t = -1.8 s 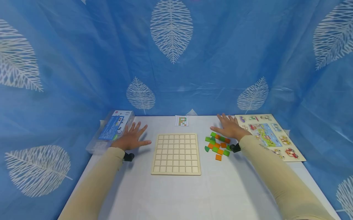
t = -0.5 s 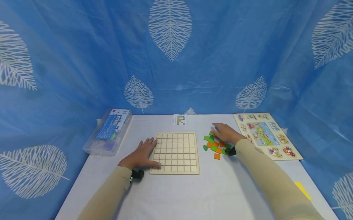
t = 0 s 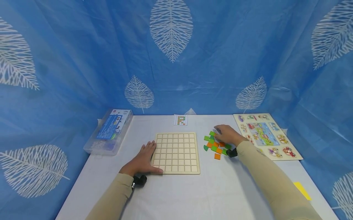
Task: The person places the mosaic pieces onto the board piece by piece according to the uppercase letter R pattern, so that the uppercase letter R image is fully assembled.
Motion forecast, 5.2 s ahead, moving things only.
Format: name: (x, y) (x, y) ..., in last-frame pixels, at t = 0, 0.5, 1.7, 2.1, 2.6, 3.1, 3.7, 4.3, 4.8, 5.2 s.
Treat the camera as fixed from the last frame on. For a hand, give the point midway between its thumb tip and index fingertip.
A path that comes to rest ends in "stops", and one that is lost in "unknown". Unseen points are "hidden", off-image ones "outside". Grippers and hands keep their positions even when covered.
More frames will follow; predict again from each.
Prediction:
orange square tile: (216, 136) (216, 136) (216, 135) (216, 135) (216, 134) (214, 134) (210, 133) (204, 132) (194, 134) (185, 136)
right hand: (216, 132) (217, 134) (216, 136) (217, 135) (216, 135) (215, 134) (211, 134) (205, 133) (195, 135) (185, 137)

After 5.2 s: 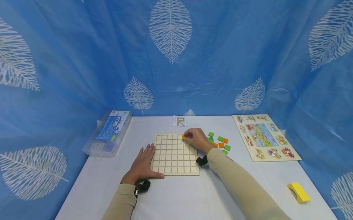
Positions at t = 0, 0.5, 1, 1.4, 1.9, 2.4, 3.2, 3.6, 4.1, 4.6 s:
orange square tile: (184, 137) (175, 141) (169, 142) stops
right hand: (185, 138) (175, 141) (169, 143) (169, 142) (169, 142) (170, 142) (171, 140) (175, 138) (181, 136) (190, 132)

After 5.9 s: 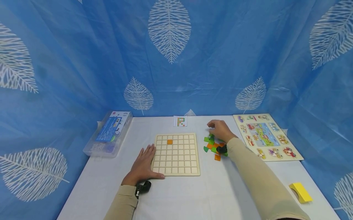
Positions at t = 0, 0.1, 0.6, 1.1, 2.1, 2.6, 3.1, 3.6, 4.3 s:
green square tile: (211, 135) (211, 135) (211, 135) (212, 134) (211, 134) (211, 134) (207, 131) (201, 132) (190, 137)
right hand: (210, 129) (211, 129) (213, 133) (213, 134) (213, 135) (213, 134) (208, 131) (202, 132) (191, 136)

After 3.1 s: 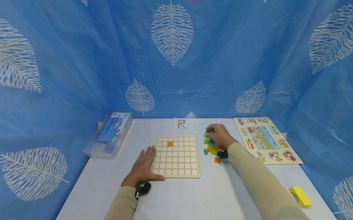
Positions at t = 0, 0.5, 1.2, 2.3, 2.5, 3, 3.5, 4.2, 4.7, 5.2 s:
green square tile: (207, 133) (202, 134) (190, 139) (176, 144) stops
right hand: (209, 134) (202, 134) (191, 138) (177, 143) (177, 144) (176, 143) (178, 142) (185, 139) (194, 137) (199, 136)

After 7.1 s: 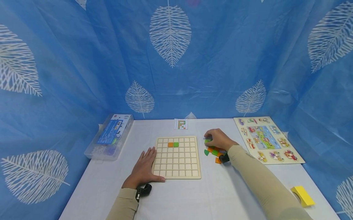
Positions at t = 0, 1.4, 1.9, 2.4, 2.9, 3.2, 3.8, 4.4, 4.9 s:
green square tile: (207, 142) (204, 141) (200, 140) (196, 140) (195, 141) (195, 141) (197, 141) (201, 141) (196, 141)
right hand: (206, 142) (204, 141) (201, 141) (196, 141) (195, 141) (195, 141) (196, 141) (201, 141) (196, 141)

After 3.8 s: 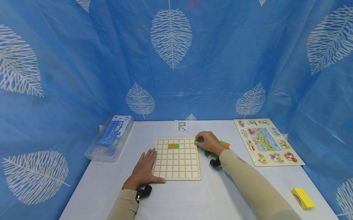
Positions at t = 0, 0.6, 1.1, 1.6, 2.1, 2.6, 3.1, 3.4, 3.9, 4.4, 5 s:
green square tile: (197, 142) (201, 143) (196, 142) (188, 143) (180, 145) (172, 151) stops
right hand: (196, 143) (201, 143) (196, 142) (188, 144) (180, 147) (172, 151) (170, 152) (170, 152) (170, 152) (179, 144) (198, 139)

